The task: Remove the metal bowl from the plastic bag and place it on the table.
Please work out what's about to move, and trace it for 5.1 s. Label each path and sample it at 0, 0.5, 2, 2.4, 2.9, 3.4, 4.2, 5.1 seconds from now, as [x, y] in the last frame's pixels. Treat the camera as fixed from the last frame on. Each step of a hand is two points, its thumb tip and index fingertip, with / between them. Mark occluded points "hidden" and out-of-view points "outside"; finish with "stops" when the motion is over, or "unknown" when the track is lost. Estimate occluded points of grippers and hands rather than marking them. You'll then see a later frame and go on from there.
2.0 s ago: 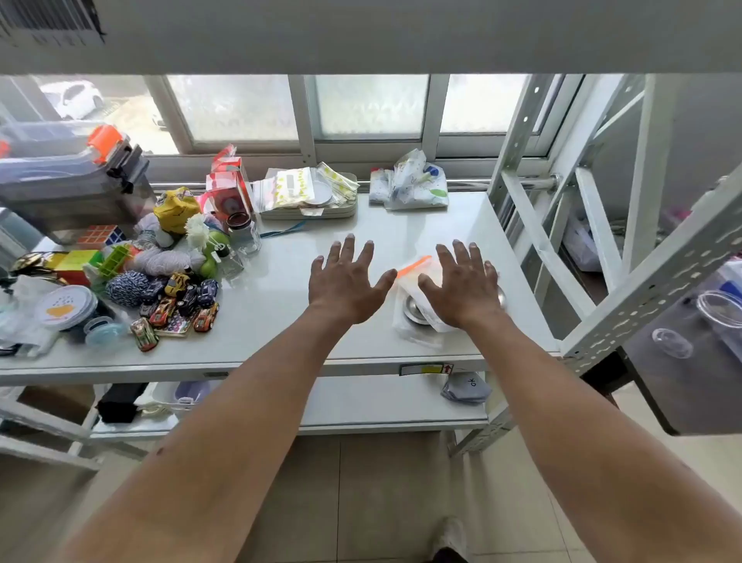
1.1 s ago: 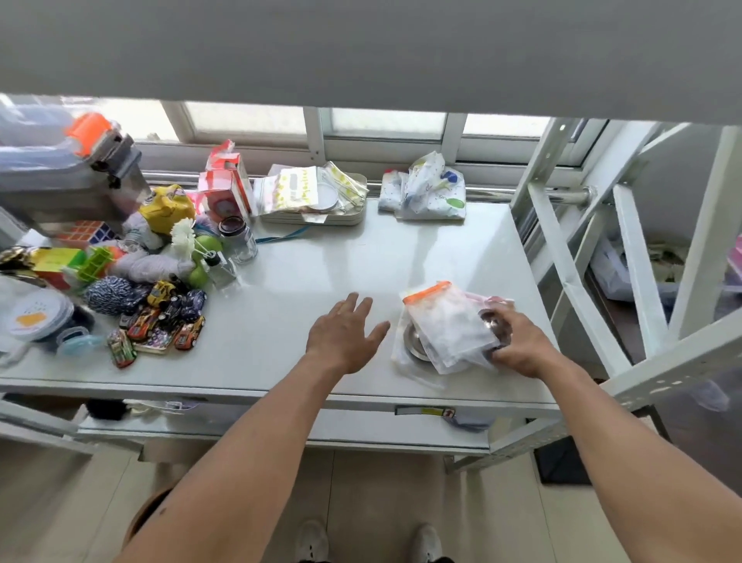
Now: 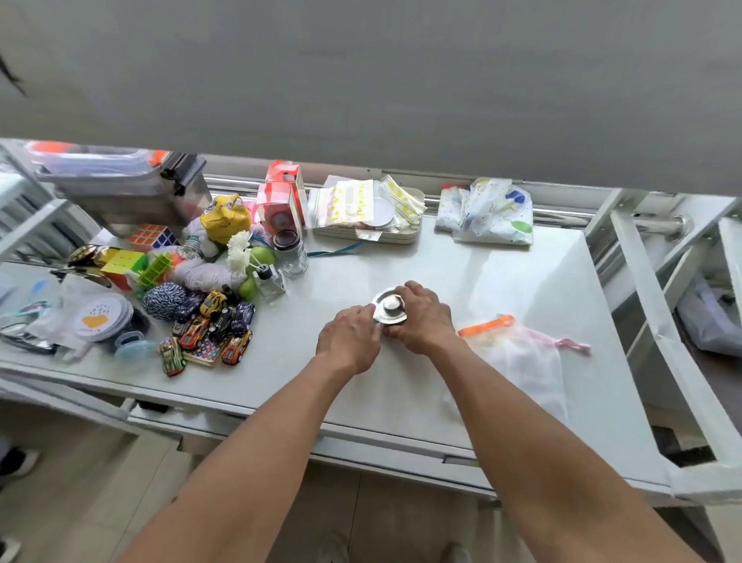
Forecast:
small steel bowl: [391, 306] [406, 300] stops
medium steel bowl: [474, 385] [474, 385] [391, 358] [393, 359] [403, 350] [406, 328] [395, 334] [395, 334]
orange-trimmed mesh bag: [510, 360] [497, 370] [507, 359] [509, 356] [504, 363] [504, 360] [536, 354] [555, 342]
yellow-trimmed mesh bag: hidden hidden [489, 381] [489, 381] hidden hidden [502, 354] [516, 389]
left hand: [377, 320]/[373, 314] [469, 380]/[454, 357] [404, 385]/[383, 330] [409, 388]/[384, 330] [426, 352]/[399, 310] [425, 327]/[401, 292] [529, 374]/[517, 378] [404, 374]/[405, 375]
right hand: [382, 329]/[392, 295] [470, 349]/[497, 320] [518, 334]/[518, 342] [510, 342]/[517, 342] [501, 359]/[524, 343] [500, 359]/[521, 343] [538, 375]/[544, 364] [570, 359]/[571, 347]

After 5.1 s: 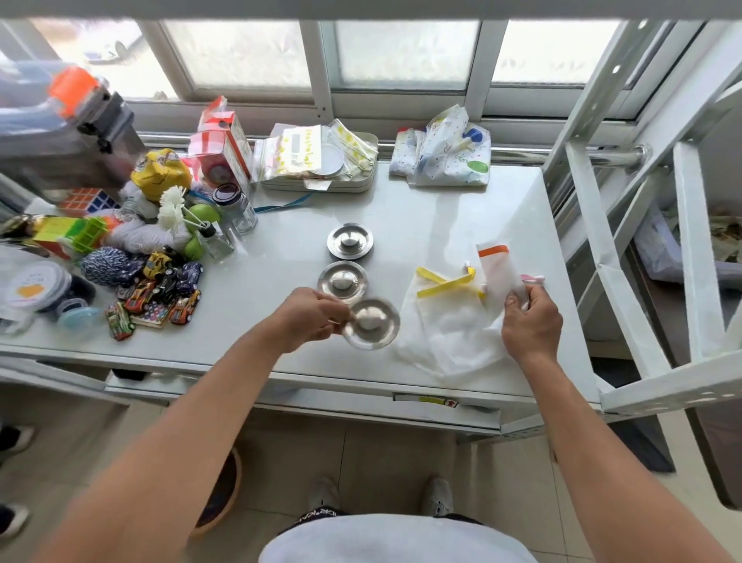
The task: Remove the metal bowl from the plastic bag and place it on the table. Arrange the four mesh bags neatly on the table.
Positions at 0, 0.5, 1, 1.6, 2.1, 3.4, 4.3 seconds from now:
large steel bowl: [371, 323] [326, 341] [326, 333] stops
orange-trimmed mesh bag: [499, 279] [487, 282] [477, 301] [509, 338] [506, 346] [506, 346] [518, 345]
pink-trimmed mesh bag: [527, 282] [527, 282] [526, 292] [552, 372] [542, 368] [542, 368] [537, 375]
yellow-trimmed mesh bag: [430, 322] [430, 322] [430, 322] [448, 251] [437, 256] [415, 251] [412, 253]
yellow-trimmed mesh bag: [456, 324] [456, 324] [456, 324] [444, 265] [448, 268] [480, 258] [473, 258]
left hand: [350, 320]/[349, 320] [324, 316]/[322, 303] [446, 329]/[405, 301] [424, 253]/[419, 257] [405, 253]/[406, 266] [427, 286]/[420, 258] [517, 326]/[501, 335]
right hand: [513, 293]/[516, 283] [495, 291]/[499, 296] [475, 314]/[523, 306] [506, 328]/[547, 309] [472, 271]/[473, 277] [502, 261]/[501, 269] [529, 321]/[547, 307]

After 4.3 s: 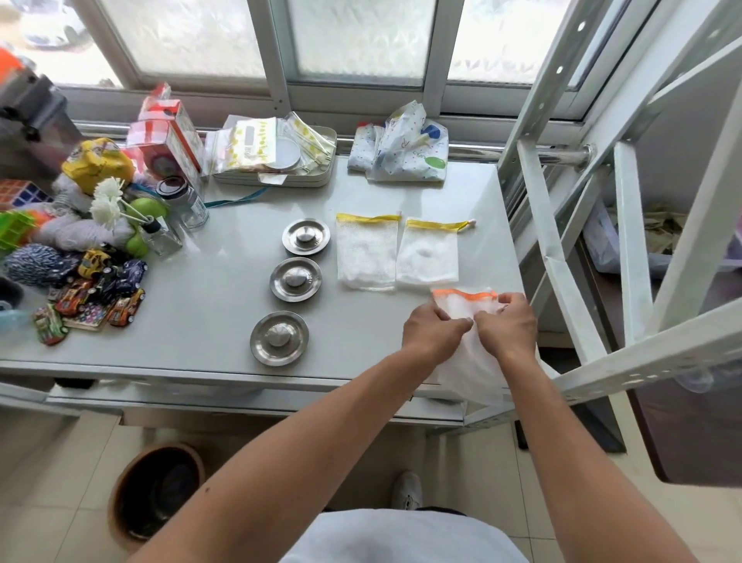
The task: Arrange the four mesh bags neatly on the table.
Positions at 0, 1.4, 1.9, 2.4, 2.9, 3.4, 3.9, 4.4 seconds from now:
orange-trimmed mesh bag: [470, 337] [356, 333] [362, 344] [362, 344] [362, 344] [358, 339] [361, 338] [358, 325]
pink-trimmed mesh bag: [488, 366] [437, 337] [433, 341] stops
left hand: [468, 318]/[452, 328] [394, 340]/[379, 303] [391, 286]/[376, 267] [388, 281]/[379, 261] [365, 274]/[368, 264] [371, 301]/[366, 289] [378, 300]/[379, 280] [391, 320]/[384, 283]
right hand: [480, 313]/[498, 299] [449, 291]/[456, 292] [427, 282]/[438, 270] [434, 278]/[432, 275] [435, 288]/[437, 275] [442, 303]/[449, 290] [451, 302]/[464, 287] [461, 288]/[467, 272]

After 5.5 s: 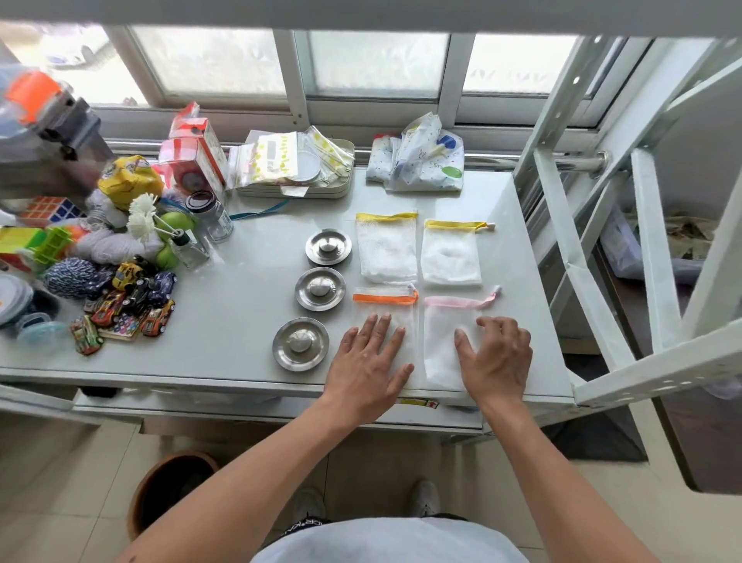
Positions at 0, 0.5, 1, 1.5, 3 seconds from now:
left hand: [408, 362]/[399, 321] [403, 361]/[394, 319] [397, 357]/[388, 321] [397, 354]/[387, 320] [344, 340]/[310, 308]
right hand: [460, 333]/[481, 325] [465, 321]/[482, 315] [427, 304]/[425, 285] [433, 300]/[432, 278] [436, 320]/[448, 301]

